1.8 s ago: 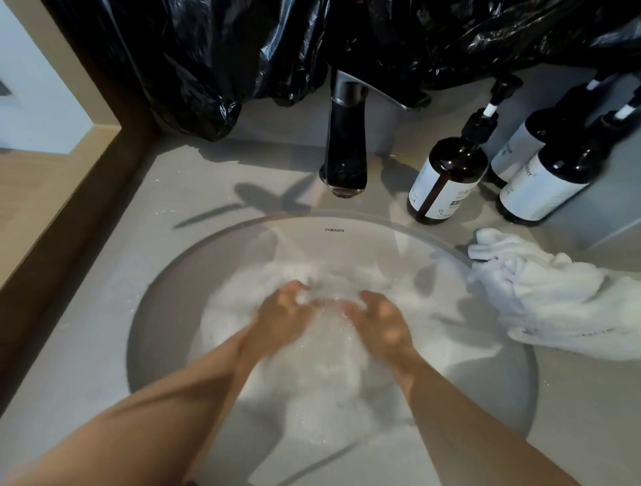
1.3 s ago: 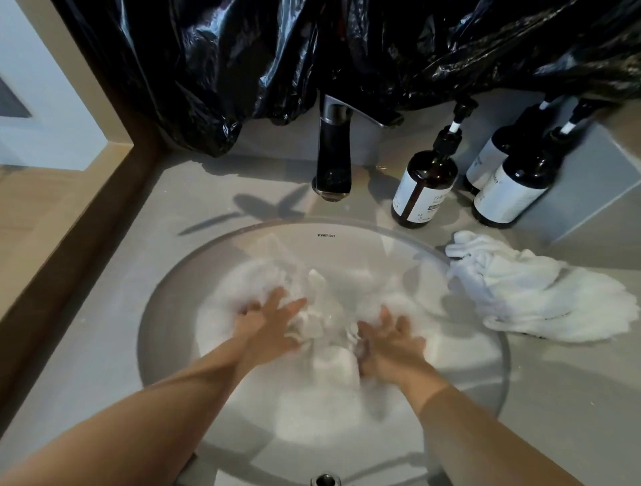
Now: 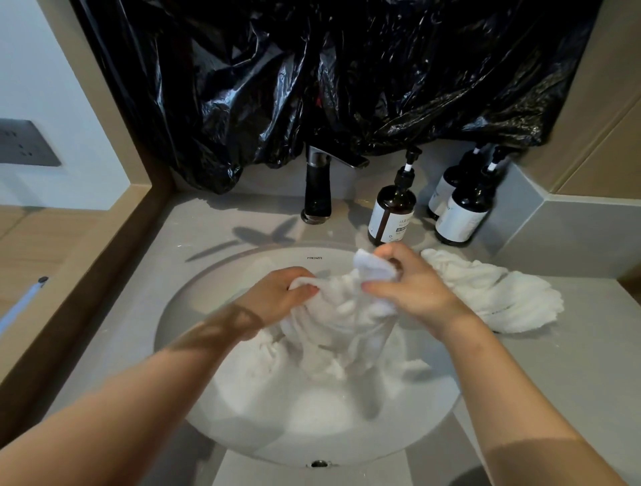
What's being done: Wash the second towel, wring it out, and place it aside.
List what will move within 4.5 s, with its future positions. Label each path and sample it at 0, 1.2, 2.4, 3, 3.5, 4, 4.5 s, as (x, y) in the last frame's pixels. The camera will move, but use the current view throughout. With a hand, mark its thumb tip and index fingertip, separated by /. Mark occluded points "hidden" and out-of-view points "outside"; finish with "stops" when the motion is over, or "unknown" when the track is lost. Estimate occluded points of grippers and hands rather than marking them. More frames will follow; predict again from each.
wet white towel: (339, 319) (341, 347) (373, 136) (329, 350) (325, 331) (319, 339) (304, 329)
left hand: (317, 283)/(322, 290) (301, 351)/(313, 316) outside/(327, 11) (298, 315)/(293, 300) (308, 297)/(290, 285) (307, 312)/(305, 289) (323, 277)/(323, 290)
right hand: (359, 279)/(365, 259) (375, 343)/(375, 346) outside (374, 309)/(378, 295) (347, 311)/(353, 302) (342, 329)/(339, 329) (296, 289)/(302, 293)

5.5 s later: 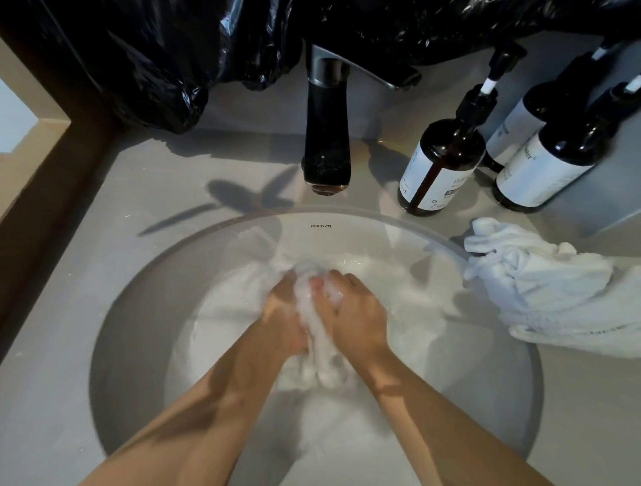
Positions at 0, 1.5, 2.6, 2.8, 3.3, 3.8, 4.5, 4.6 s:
wet white towel: (319, 336) (325, 340) (337, 329) (340, 330) (317, 318) (337, 326) (338, 307) (333, 315)
left hand: (307, 276)/(325, 282) (330, 285)/(329, 265) (342, 277)/(353, 275) (340, 275)/(333, 281) (306, 257)/(317, 262) (329, 288)/(306, 261) (305, 269)/(320, 272) (317, 309)/(321, 305)
right hand: (308, 281)/(317, 280) (336, 339)/(332, 327) (347, 263)/(347, 274) (354, 292)/(362, 292) (330, 264)/(327, 274) (358, 278)/(375, 263) (377, 270)/(378, 272) (355, 315)/(356, 310)

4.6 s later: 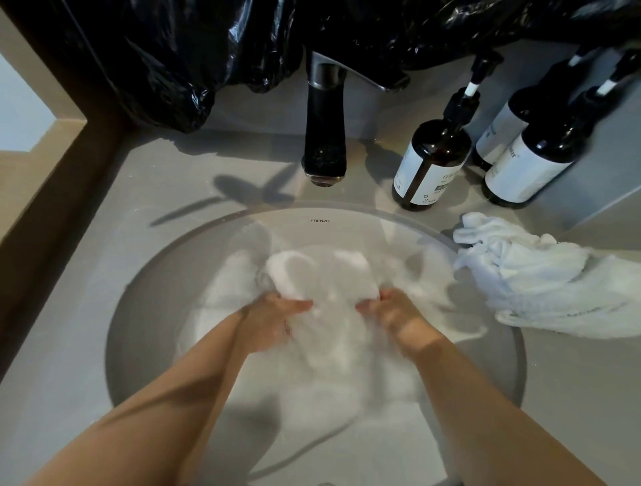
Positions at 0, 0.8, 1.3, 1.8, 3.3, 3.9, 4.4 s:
wet white towel: (330, 306) (325, 316) (320, 325) (326, 328) (324, 316) (317, 321) (333, 329)
left hand: (315, 299)/(319, 297) (276, 250)/(275, 259) (298, 309)/(303, 287) (321, 271)/(336, 285) (310, 298)/(312, 308) (314, 275)/(334, 282) (335, 280)/(353, 292)
right hand: (352, 306)/(352, 302) (375, 286)/(385, 259) (341, 311)/(332, 300) (326, 267)/(331, 291) (341, 317)/(347, 314) (316, 261)/(313, 275) (356, 264)/(355, 287)

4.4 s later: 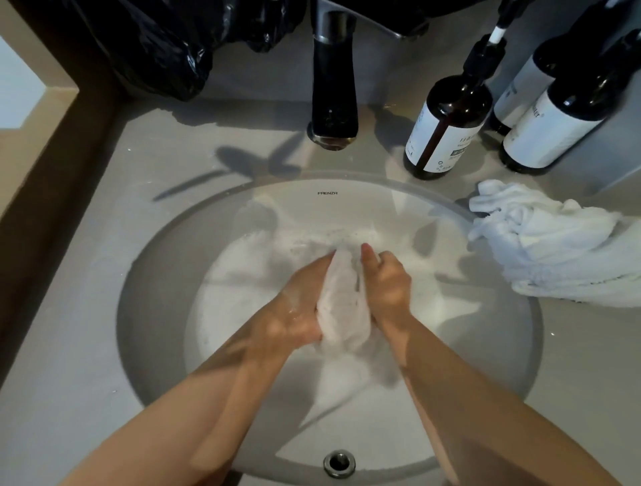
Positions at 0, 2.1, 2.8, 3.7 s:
wet white towel: (343, 303) (336, 283) (312, 273) (323, 297)
left hand: (344, 254)/(363, 266) (323, 266)/(316, 255) (295, 219)/(305, 236) (335, 345)/(325, 311)
right hand: (366, 237)/(365, 261) (359, 266)/(384, 262) (294, 274)/(294, 248) (330, 331)/(348, 263)

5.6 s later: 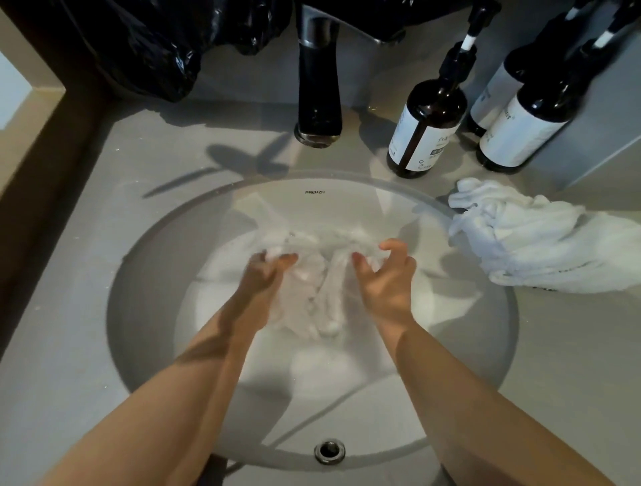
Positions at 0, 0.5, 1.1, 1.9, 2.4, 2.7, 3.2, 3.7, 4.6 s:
wet white towel: (319, 291) (317, 285) (322, 294) (330, 311) (323, 302) (309, 321) (320, 327) (325, 295) (320, 278)
left hand: (301, 255)/(297, 250) (292, 250)/(320, 251) (314, 281)/(309, 274) (337, 265)/(347, 273) (319, 307)/(309, 304) (312, 262)/(334, 284) (288, 264)/(266, 287) (301, 248)/(313, 244) (296, 225)/(279, 252)
right hand: (353, 251)/(375, 242) (329, 288)/(328, 267) (334, 289)/(340, 283) (331, 258)/(328, 259) (355, 300)/(347, 294) (292, 277)/(304, 280) (341, 298)/(358, 315) (370, 263)/(362, 256) (345, 247)/(347, 254)

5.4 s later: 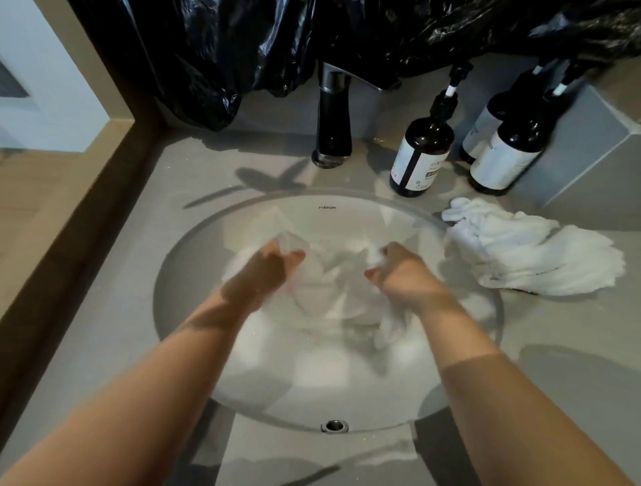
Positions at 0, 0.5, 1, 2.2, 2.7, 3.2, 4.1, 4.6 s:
wet white towel: (335, 289) (328, 303) (331, 311) (326, 305) (330, 315) (342, 298) (339, 314) (359, 189)
left hand: (309, 248)/(308, 250) (311, 267)/(318, 279) (334, 269)/(334, 278) (318, 260)/(325, 267) (311, 263)/(281, 250) (333, 245)/(313, 256) (311, 268)/(303, 266) (315, 18)/outside
right hand: (367, 263)/(375, 250) (360, 291)/(355, 275) (344, 252)/(348, 266) (330, 275)/(348, 288) (366, 290)/(370, 276) (369, 252)/(390, 247) (378, 277)/(403, 276) outside

